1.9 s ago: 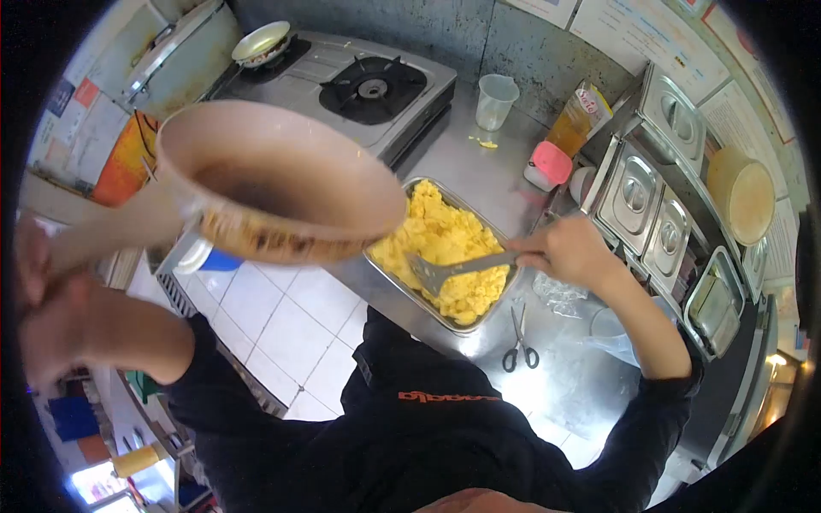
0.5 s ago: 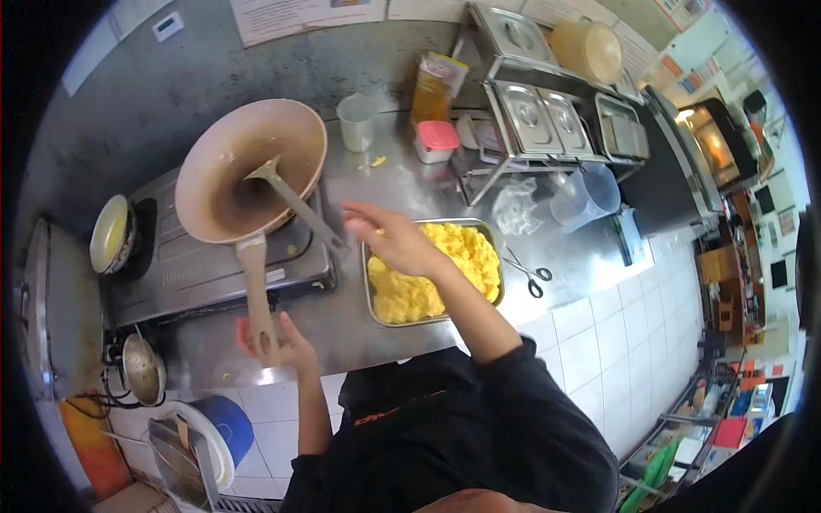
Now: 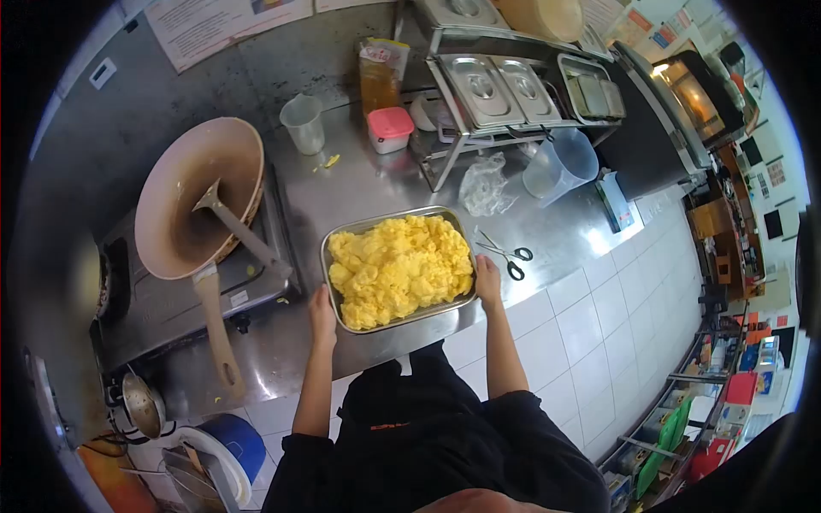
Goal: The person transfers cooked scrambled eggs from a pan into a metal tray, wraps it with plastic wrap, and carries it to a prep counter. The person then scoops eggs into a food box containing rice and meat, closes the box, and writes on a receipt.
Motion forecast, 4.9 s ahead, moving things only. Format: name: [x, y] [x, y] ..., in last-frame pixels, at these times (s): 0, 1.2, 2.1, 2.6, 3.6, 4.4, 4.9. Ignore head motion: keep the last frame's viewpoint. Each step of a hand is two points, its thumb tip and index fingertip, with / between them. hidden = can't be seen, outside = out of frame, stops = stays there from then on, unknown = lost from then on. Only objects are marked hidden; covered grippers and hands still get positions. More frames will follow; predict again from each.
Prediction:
metal tray of scrambled eggs: [399, 269] [661, 301] [703, 325] [671, 418] outside outside outside
left hand: [325, 287]/[335, 287] [652, 260]/[647, 269] [710, 293]/[704, 293] [688, 403]/[684, 401] outside outside outside
right hand: [481, 255]/[473, 259] [671, 335]/[665, 333] [696, 353]/[693, 351] [655, 434]/[651, 432] outside outside outside

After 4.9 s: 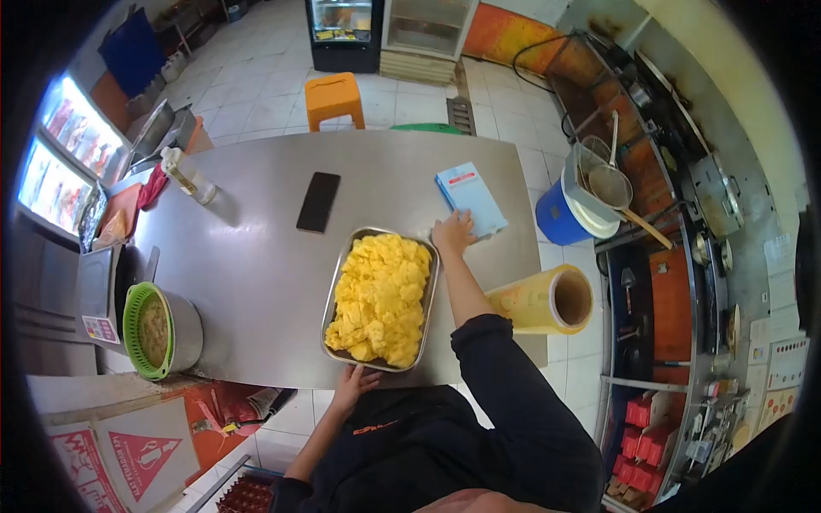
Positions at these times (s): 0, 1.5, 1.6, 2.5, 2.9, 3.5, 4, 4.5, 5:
metal tray of scrambled eggs: [381, 299] [394, 270] stops
roll of plastic wrap: [539, 303] [466, 378] [440, 377] [435, 381] [434, 379] [457, 367] [427, 376] [438, 366] [437, 364]
left hand: [360, 366]/[364, 361] [415, 391]/[407, 380] [386, 393]/[372, 375] [369, 389]/[366, 390] [376, 367]/[374, 366] [400, 410]/[372, 377] [388, 409]/[386, 392] [400, 384]/[398, 382] [417, 391]/[408, 387]
right hand: [437, 223]/[455, 209] [525, 376]/[518, 374] [502, 369]/[501, 364] [494, 383]/[495, 370] [501, 360]/[499, 359] [387, 396]/[401, 394] [465, 364]/[469, 346] [481, 387]/[494, 370] [481, 380]/[496, 372]

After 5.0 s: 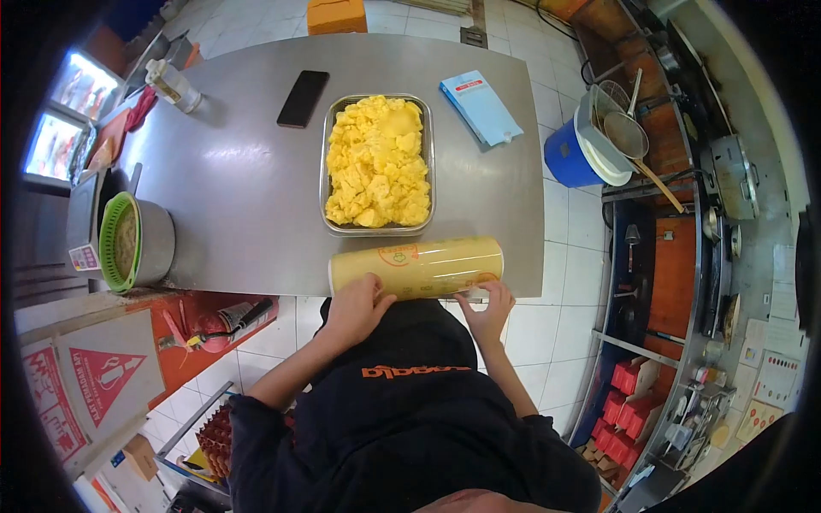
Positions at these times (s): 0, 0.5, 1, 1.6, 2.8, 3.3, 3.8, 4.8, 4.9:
metal tray of scrambled eggs: [377, 163] [377, 163] [377, 163] [377, 163] [377, 163] [377, 163] [377, 163] [379, 159] [379, 186]
roll of plastic wrap: [416, 268] [415, 261] [415, 261] [410, 284] [389, 268] stops
left hand: [387, 294]/[377, 289] [390, 282]/[384, 283] [391, 282]/[383, 284] [397, 286]/[381, 283] [357, 357]/[360, 339] outside [326, 99]/[326, 98] [324, 87]/[338, 97] [320, 116]/[332, 127]
right hand: [465, 293]/[484, 284] [471, 281]/[481, 277] [474, 276]/[478, 273] [448, 297]/[459, 292] [453, 343]/[450, 329] outside [426, 96]/[428, 97] [431, 79]/[434, 103] [428, 103]/[437, 124]

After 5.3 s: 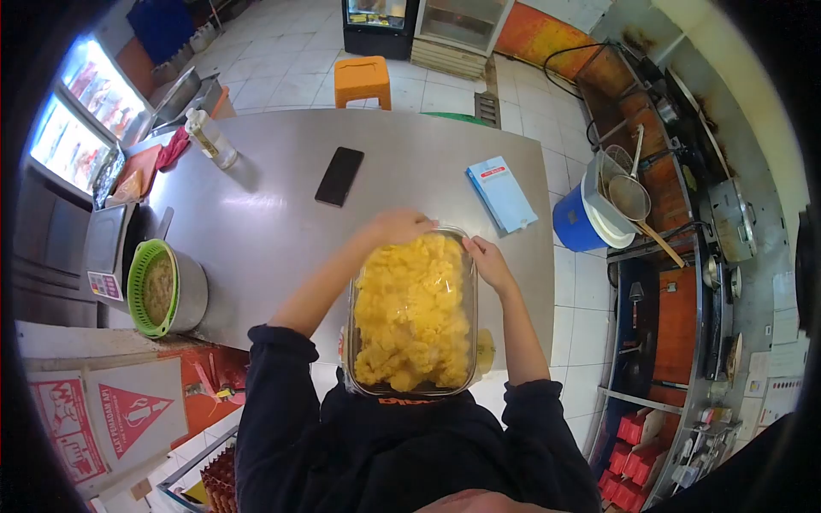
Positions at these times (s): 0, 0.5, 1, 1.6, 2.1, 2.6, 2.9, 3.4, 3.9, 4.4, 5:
metal tray of scrambled eggs: [412, 312] [409, 321] [402, 331] [401, 335] [399, 269] stops
roll of plastic wrap: [484, 350] [482, 331] [426, 247] [402, 229] [414, 153] [401, 328] [403, 317] [394, 388] [386, 383] [351, 432] [232, 353]
left hand: [431, 223]/[425, 226] [427, 238]/[421, 237] [416, 254]/[410, 256] [404, 265]/[405, 252] [337, 125]/[339, 138] [325, 328]/[326, 323] [330, 337]/[323, 319] [330, 381]/[327, 379] [355, 382]/[331, 380] [357, 470]/[334, 470] [226, 389]/[206, 394]
right hand: [465, 241]/[467, 255] [473, 312]/[469, 317] [460, 254]/[459, 254] [468, 207]/[462, 211] [488, 152]/[487, 149] [464, 340]/[472, 325] [455, 352]/[475, 335] [452, 400]/[455, 395] [419, 416]/[415, 403] [348, 389]/[348, 386] [344, 413]/[343, 409]

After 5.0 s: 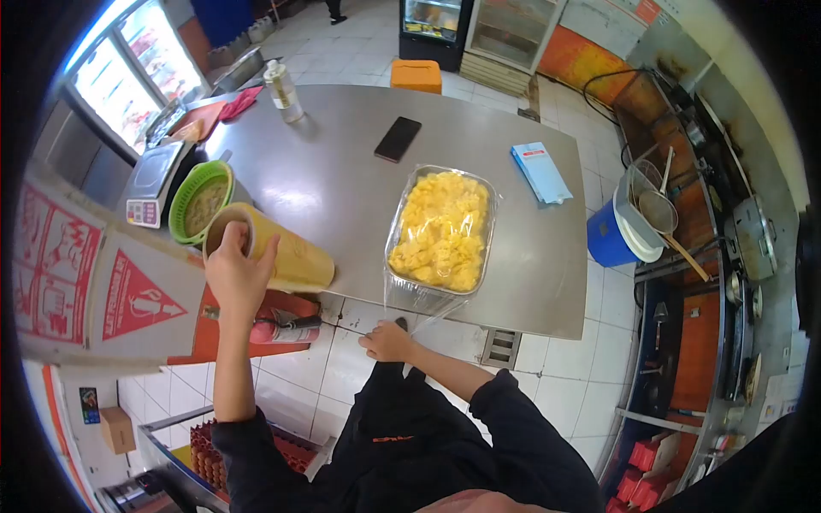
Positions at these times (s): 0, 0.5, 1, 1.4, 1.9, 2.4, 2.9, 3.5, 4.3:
metal tray of scrambled eggs: [441, 231] [443, 234] [453, 240] [452, 216] [452, 208] stops
roll of plastic wrap: [273, 251] [284, 232] [284, 232] [284, 232] [326, 240] [448, 274] [459, 281] [455, 273] [443, 265]
left hand: [272, 237]/[249, 237] [413, 284]/[416, 268] [452, 289]/[453, 284] [419, 228]/[419, 210] [309, 200]/[289, 212] [393, 238]/[373, 216] [407, 254]/[404, 252] [413, 276]/[408, 269] [401, 266]/[400, 264]
right hand: [370, 351]/[370, 345] [375, 349]/[374, 342] [494, 273]/[497, 271] [511, 181]/[501, 192] [459, 236]/[459, 249] [504, 277]/[518, 266] [526, 288]/[529, 288] [512, 290]/[518, 291] [481, 303]/[478, 294]

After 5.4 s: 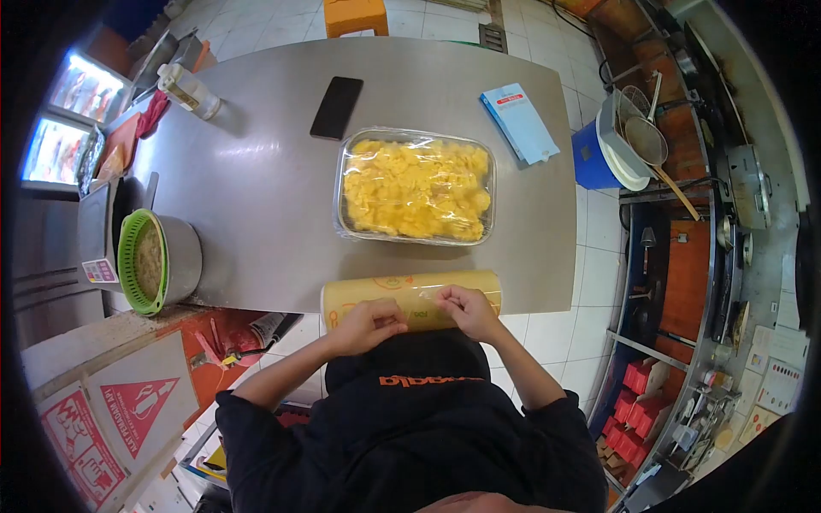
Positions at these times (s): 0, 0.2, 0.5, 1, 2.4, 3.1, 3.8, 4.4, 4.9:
roll of plastic wrap: [410, 300] [411, 293] [413, 280] [413, 280] [413, 280] [413, 280] [413, 280] [392, 293] [407, 297]
left hand: [403, 326]/[401, 327] [397, 312]/[393, 311] [517, 287]/[524, 254] [592, 448]/[603, 444] [610, 428]/[656, 385] [631, 344]/[630, 323] [463, 339]/[471, 333] [341, 312]/[337, 289] [376, 294]/[368, 293]
right hand: [440, 304]/[439, 305] [433, 311]/[431, 308] [499, 190]/[493, 189] [630, 136]/[628, 137] [640, 118]/[640, 119] [558, 135]/[563, 130] [638, 144]/[637, 136] [451, 266]/[460, 263] [424, 302]/[430, 285]

